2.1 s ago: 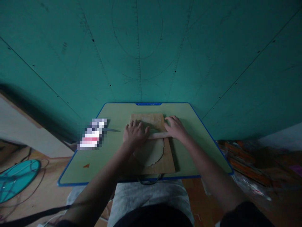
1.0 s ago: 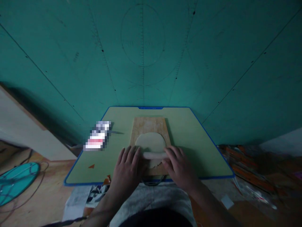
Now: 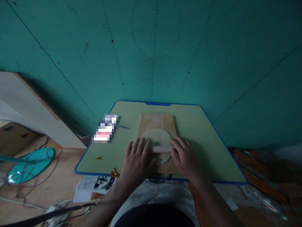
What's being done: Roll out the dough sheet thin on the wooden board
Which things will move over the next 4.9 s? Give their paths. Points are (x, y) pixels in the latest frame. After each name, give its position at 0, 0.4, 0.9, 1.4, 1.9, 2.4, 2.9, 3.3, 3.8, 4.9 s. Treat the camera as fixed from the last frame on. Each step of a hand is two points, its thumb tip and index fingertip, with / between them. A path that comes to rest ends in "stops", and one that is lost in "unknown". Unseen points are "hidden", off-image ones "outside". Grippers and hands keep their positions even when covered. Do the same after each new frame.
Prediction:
wooden rolling pin: (156, 149) (158, 147) (158, 148) (184, 133) (178, 138) (180, 135) stops
round dough sheet: (157, 146) (157, 146) (157, 146) (156, 146) (158, 149) (157, 127) (158, 159) (157, 159) (157, 153) (156, 153)
left hand: (154, 157)/(150, 142) (160, 144)/(154, 136) (156, 145)/(153, 139) (148, 132)/(145, 132) (151, 134)/(146, 134) (152, 128)/(150, 130) (158, 178)/(160, 177) (155, 179)/(162, 173) (162, 156)/(163, 145) (168, 158)/(160, 143)
right hand: (171, 148)/(168, 140) (170, 153)/(168, 146) (170, 153)/(169, 147) (191, 148)/(185, 149) (187, 149)/(183, 149) (190, 149)/(186, 151) stops

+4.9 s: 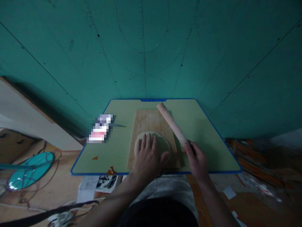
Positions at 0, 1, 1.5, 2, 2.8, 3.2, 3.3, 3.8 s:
left hand: (164, 153)/(156, 139) (170, 148)/(160, 133) (169, 149)/(160, 133) (173, 153)/(163, 133) stops

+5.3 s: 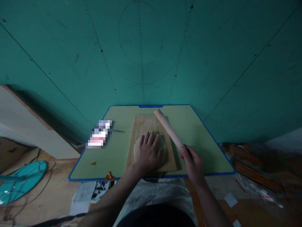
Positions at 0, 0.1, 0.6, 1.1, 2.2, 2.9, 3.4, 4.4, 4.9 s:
wooden rolling pin: (172, 134) (172, 134) (173, 135) (171, 135) (173, 132) (187, 142) stops
left hand: (162, 148)/(159, 136) (161, 148)/(158, 136) (152, 144)/(151, 133) (156, 164)/(154, 147) (136, 164)/(138, 151) (139, 153)/(137, 146) (143, 148)/(142, 142) (142, 142)/(142, 136) (145, 144)/(145, 140)
right hand: (182, 147)/(178, 149) (182, 147)/(178, 149) (181, 147)/(178, 149) (181, 147)/(178, 149) (183, 145)/(180, 145) (194, 150)/(194, 147) (168, 151)/(166, 143) (159, 144)/(161, 133) (159, 143)/(157, 140)

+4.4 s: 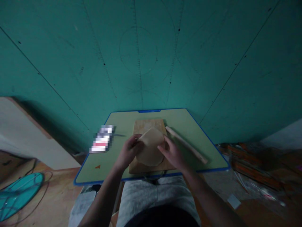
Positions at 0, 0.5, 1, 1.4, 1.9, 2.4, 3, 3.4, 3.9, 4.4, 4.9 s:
round dough sheet: (151, 147) (150, 151) (152, 154) (152, 156) (152, 158) (152, 161) (152, 164) (153, 166) stops
left hand: (144, 144)/(143, 139) (146, 146)/(146, 143) (149, 146)/(148, 147) (148, 146)/(146, 150) (150, 146)/(148, 151) (150, 147)/(149, 152) (151, 150)/(150, 155) (151, 149)/(149, 152) (152, 150)/(150, 152) (149, 147)/(148, 151) (152, 151)/(150, 153)
right hand: (159, 146)/(160, 136) (159, 145)/(157, 143) (156, 146)/(158, 148) (156, 145)/(159, 150) (156, 145)/(160, 151) (156, 145)/(163, 153) (156, 147)/(158, 154) (154, 149)/(159, 156) (154, 150)/(159, 156) stops

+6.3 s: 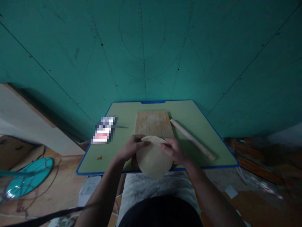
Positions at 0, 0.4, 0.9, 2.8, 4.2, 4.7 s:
left hand: (151, 143)/(149, 144) (153, 143)/(150, 148) (153, 143)/(149, 149) (156, 148)/(152, 150) (156, 146)/(153, 148) (155, 144)/(151, 147)
right hand: (158, 144)/(163, 149) (158, 146)/(164, 150) (159, 144)/(166, 150) (158, 148)/(158, 151) (159, 145)/(167, 151) (159, 145)/(165, 151)

